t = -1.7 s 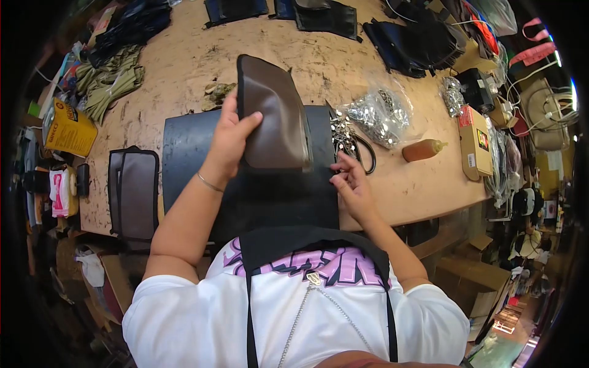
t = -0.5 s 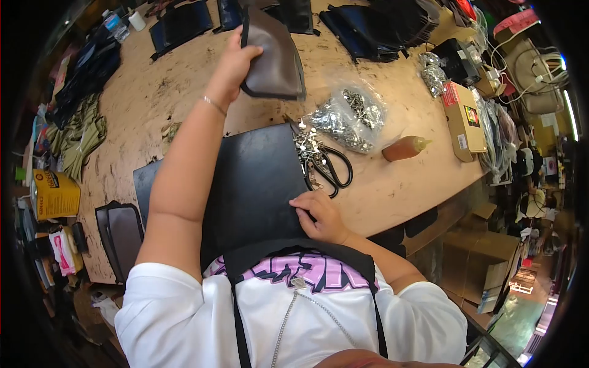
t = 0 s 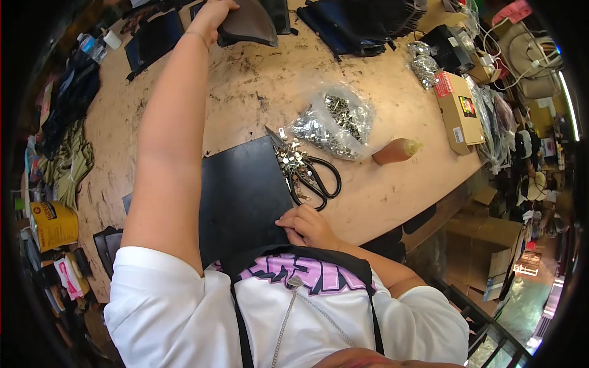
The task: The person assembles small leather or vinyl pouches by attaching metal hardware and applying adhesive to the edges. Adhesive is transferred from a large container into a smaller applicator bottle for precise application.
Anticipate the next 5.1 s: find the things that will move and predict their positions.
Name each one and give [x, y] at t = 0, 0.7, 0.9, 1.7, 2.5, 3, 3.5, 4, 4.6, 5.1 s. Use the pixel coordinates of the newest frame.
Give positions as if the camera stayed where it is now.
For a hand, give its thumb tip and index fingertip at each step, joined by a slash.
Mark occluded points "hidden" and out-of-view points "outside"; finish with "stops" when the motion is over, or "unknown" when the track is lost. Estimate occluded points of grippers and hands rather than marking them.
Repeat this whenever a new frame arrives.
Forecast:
brown leather pouch with black trim: [248, 22] [230, 8] stops
bunch of black leather pouches: hidden hidden hidden hidden [381, 259] [402, 265] [380, 249] [375, 241] [399, 289] [274, 51]
left hand: [235, 6]/outside [158, 11]/[149, 1] [153, 21]/[135, 17] [176, 113]/[173, 96] [262, 205]/[258, 184] [261, 208]/[260, 191] [258, 208]/[260, 192] [259, 212]/[255, 197] [264, 198]/[259, 182] [247, 192]/[215, 166]
right hand: [290, 228]/[280, 223] [289, 228]/[279, 225] [289, 228]/[280, 225] [290, 228]/[283, 225] [406, 254]/[411, 257] [411, 264]/[411, 259] [397, 249]/[414, 248] [389, 237]/[400, 223] [434, 295]/[440, 273] [302, 9]/outside

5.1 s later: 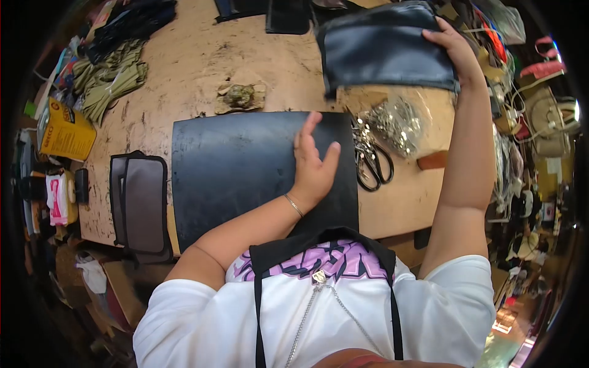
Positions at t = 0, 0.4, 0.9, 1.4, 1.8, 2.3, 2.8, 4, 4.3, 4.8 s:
bunch of black leather pouches: [387, 51] [353, 25] [380, 39] [362, 19] [362, 21] [409, 14] hidden hidden hidden hidden
black leather pouch: hidden hidden hidden hidden hidden hidden hidden [440, 233] [495, 229] [456, 153]
left hand: [336, 148]/[315, 116] [339, 151]/[326, 118] [339, 152]/[330, 122] [339, 151]/[334, 124] [339, 152]/[335, 125] [338, 152]/[336, 126] [340, 152]/[339, 129] [352, 159]/[356, 146] [351, 160]/[354, 147] [346, 159]/[349, 146]
right hand: [424, 33]/[418, 22] [389, 9]/[386, 1] [414, 21]/[414, 18] [402, 14]/[401, 12] [404, 20]/[404, 16] [418, 12]/[411, 6] [412, 104]/[391, 99] [440, 240]/[445, 240] [487, 248]/[497, 243] [494, 159]/[493, 140]

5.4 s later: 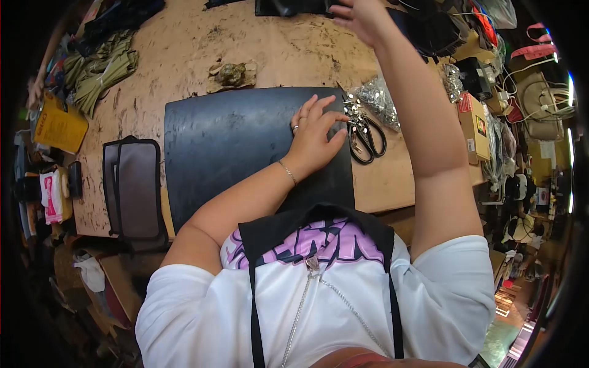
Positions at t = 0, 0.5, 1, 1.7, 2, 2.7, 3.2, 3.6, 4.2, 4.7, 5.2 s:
black-handled scissors: [362, 132] [362, 132] [359, 134] [394, 140] [406, 142] [417, 172] stops
lump of dried glue on cardboard scrap: [231, 75] [231, 75] [248, 74] [263, 83] stops
stack of navy blue pouches: hidden hidden hidden [220, 46] [220, 46] [220, 46] [220, 46] [214, 45] [211, 44] [212, 39] [191, 106]
left hand: [342, 135]/[344, 121] [334, 123]/[335, 109] [253, 78]/[241, 56] [341, 90]/[343, 84] [360, 115]/[354, 105] [353, 118]/[344, 108] [227, 50]/[170, 44] [191, 41]/[138, 69] [160, 38]/[162, 52] [172, 52]/[184, 48] [141, 166]/[153, 151]
right hand: outside [387, 148]/[385, 133] [364, 146]/[374, 131] [420, 141]/[377, 146] [412, 155]/[394, 147] [390, 151]/[396, 139] [368, 140]/[376, 126] [367, 140]/[374, 126] [215, 69]/[229, 28] [215, 66]/[211, 24] [220, 154]/[170, 139]

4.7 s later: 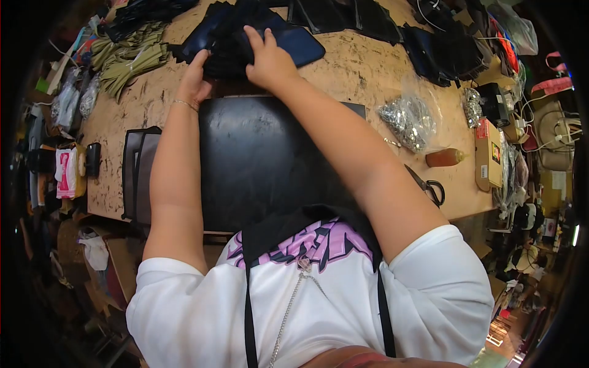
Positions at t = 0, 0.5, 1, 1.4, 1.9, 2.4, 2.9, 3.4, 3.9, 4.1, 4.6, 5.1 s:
lump of dried glue on cardboard scrap: [294, 94] [294, 94] [294, 94] [294, 94] [294, 94] [319, 82] [359, 175] [323, 248] [363, 208] [324, 158] [351, 196] [352, 223]
stack of navy blue pouches: [247, 44] [224, 107] [243, 126] stops
amber glue squeeze bottle: [445, 158] [445, 158] [445, 158] [445, 158] [445, 163] [413, 203] [404, 223] [408, 239] [378, 226] [336, 250] [352, 218] [361, 219]
left hand: [206, 51]/[217, 48] [166, 158]/[180, 145] [145, 161]/[139, 159] [130, 170]/[121, 172] [184, 125]/[174, 119] [321, 85]/[318, 68] [363, 161]/[368, 164] [341, 251]/[345, 237] [375, 209]/[372, 195] [336, 158]/[334, 154] [363, 187]/[359, 185] [364, 220]/[365, 212]
right hand: [247, 70]/[247, 29] [248, 158]/[203, 138] [301, 172]/[297, 136] [457, 161]/[483, 161] [437, 156]/[461, 153] [405, 211]/[423, 187] [421, 220]/[407, 190] [439, 225]/[402, 212] [381, 234]/[373, 208] [335, 258]/[339, 235] [338, 238]/[341, 208] [344, 236]/[344, 209]

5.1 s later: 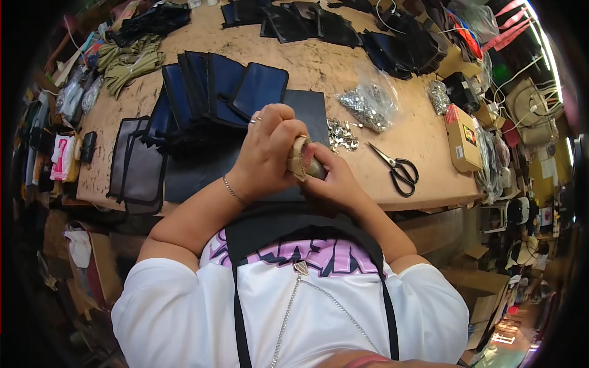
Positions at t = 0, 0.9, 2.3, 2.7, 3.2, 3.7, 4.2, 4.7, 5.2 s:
lump of dried glue on cardboard scrap: [299, 156] [284, 181] stops
amber glue squeeze bottle: [315, 167] [321, 188] [297, 183] [302, 177] [286, 181] [287, 176] [297, 178] [300, 176] [302, 179]
left hand: [309, 149]/[302, 131] [323, 160]/[331, 157] [297, 140]/[305, 159] [281, 131]/[307, 133] [264, 120]/[292, 152] [281, 134]/[290, 148] [295, 150]/[302, 154] [286, 138]/[296, 149] [279, 132]/[293, 140]
right hand: [297, 178]/[298, 158] [314, 188]/[305, 156] [285, 189]/[286, 160] [296, 186]/[291, 158] [291, 195]/[278, 165] [280, 202]/[288, 154] [282, 200]/[298, 151] [287, 198]/[299, 154] [289, 201]/[303, 158]

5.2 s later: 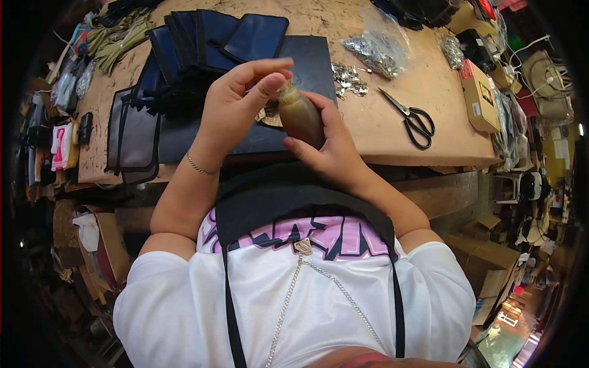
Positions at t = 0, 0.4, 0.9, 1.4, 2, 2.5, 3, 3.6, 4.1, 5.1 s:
lump of dried glue on cardboard scrap: [270, 111] [270, 111] [270, 111] [270, 111] [270, 111] [270, 111] [270, 111] [332, 33] [339, 33] [339, 33]
stack of navy blue pouches: [207, 57] [207, 57] [207, 57] [207, 57] [207, 57] [227, 27] stops
amber glue squeeze bottle: [300, 117] [306, 111] [309, 116] [312, 113] [432, 89] [427, 85] [424, 80] stops
gray-brown pouch with black trim: [139, 140] [139, 140] [139, 140] [139, 140] [139, 140] [139, 140] [139, 140] [140, 121] [270, 97] [322, 54]
left hand: [266, 60]/[285, 71] [260, 86]/[261, 102] [301, 120]/[289, 111] [305, 121]/[297, 117] [197, 93]/[147, 84] [222, 44]/[181, 37] [134, 113]/[118, 113] [124, 109]/[121, 112] [238, 85]/[246, 76] [294, 54]/[290, 44]
right hand: [287, 145]/[302, 95] [294, 137]/[313, 89] [297, 142]/[311, 93] [299, 141]/[316, 88] [424, 85]/[449, 86] [422, 82]/[446, 85] [394, 81]/[419, 73] [331, 42]/[341, 21] [287, 89]/[283, 62] [434, 77]/[443, 65]

